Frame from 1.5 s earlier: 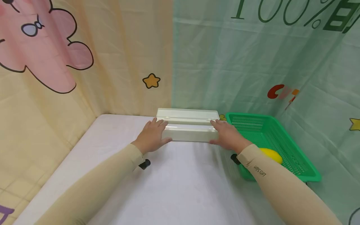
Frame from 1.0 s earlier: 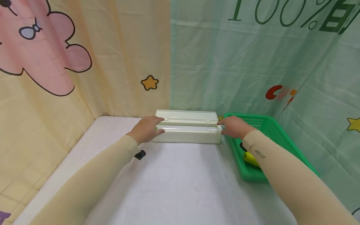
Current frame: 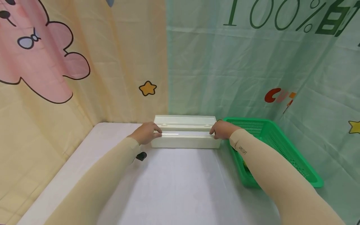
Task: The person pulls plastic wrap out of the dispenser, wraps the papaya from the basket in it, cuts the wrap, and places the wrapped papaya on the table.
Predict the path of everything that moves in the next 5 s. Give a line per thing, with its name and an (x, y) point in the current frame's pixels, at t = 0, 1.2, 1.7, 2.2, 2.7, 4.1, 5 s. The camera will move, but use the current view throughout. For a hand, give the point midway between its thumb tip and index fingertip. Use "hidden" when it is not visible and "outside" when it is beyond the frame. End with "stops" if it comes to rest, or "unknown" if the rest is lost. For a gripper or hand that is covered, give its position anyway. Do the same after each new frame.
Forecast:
clear plastic wrap sheet: (185, 134) (185, 132) (185, 132) (186, 129) (186, 128) (186, 129) (187, 126)
left hand: (159, 136) (159, 135) (159, 134) (159, 129) (160, 126) (158, 128) (158, 121)
right hand: (211, 137) (211, 136) (214, 133) (212, 130) (213, 128) (211, 128) (216, 123)

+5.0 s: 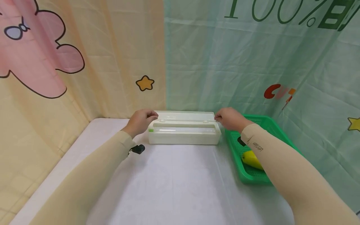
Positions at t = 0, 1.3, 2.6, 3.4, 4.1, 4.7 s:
left hand: (155, 118) (153, 107) (150, 106) (149, 105) (146, 113) (145, 110)
right hand: (215, 120) (221, 113) (229, 110) (235, 110) (238, 117) (242, 115)

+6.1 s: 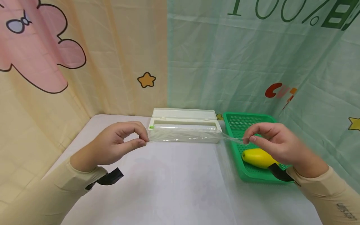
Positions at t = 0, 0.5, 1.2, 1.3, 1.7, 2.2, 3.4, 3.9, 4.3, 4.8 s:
clear plastic wrap sheet: (192, 134) (190, 153) (188, 163) (188, 165) (187, 167) stops
left hand: (144, 144) (149, 167) (158, 174) (159, 176) (158, 181) (155, 190) stops
right hand: (250, 141) (238, 166) (226, 189) (225, 192) (222, 195) (218, 199) (219, 199) (219, 200) (221, 200) (222, 196)

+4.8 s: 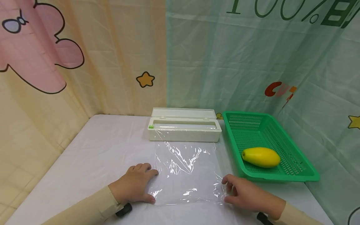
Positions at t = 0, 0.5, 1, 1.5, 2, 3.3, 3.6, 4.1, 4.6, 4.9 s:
yellow papaya: (261, 157) (261, 157) (261, 157) (261, 157) (261, 158) (259, 152) (260, 148) (260, 144) (254, 139) (248, 136)
right hand: (222, 196) (228, 176) (249, 144) (260, 151) (263, 155) (265, 153) (265, 150) (263, 145) (256, 139) (250, 138)

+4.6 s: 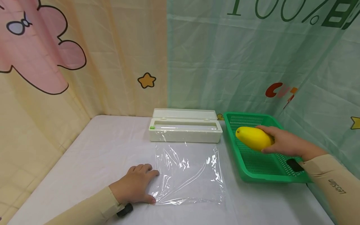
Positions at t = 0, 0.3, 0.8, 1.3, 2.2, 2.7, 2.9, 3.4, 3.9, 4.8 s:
yellow papaya: (255, 139) (249, 136) (233, 138) (211, 145) (188, 163) (187, 166) stops
right hand: (257, 140) (251, 138) (235, 139) (214, 147) (191, 163) (189, 167) stops

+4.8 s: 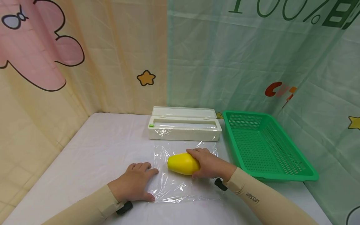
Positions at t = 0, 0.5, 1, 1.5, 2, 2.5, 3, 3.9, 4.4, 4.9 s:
clear plastic wrap sheet: (187, 167) (187, 167) (187, 167) (187, 167) (187, 167) (186, 166) (186, 166) (186, 162) (186, 158) (185, 155)
right hand: (188, 165) (189, 165) (190, 163) (209, 188) (221, 204) (224, 207) (223, 202) (221, 185) (222, 176) (223, 167)

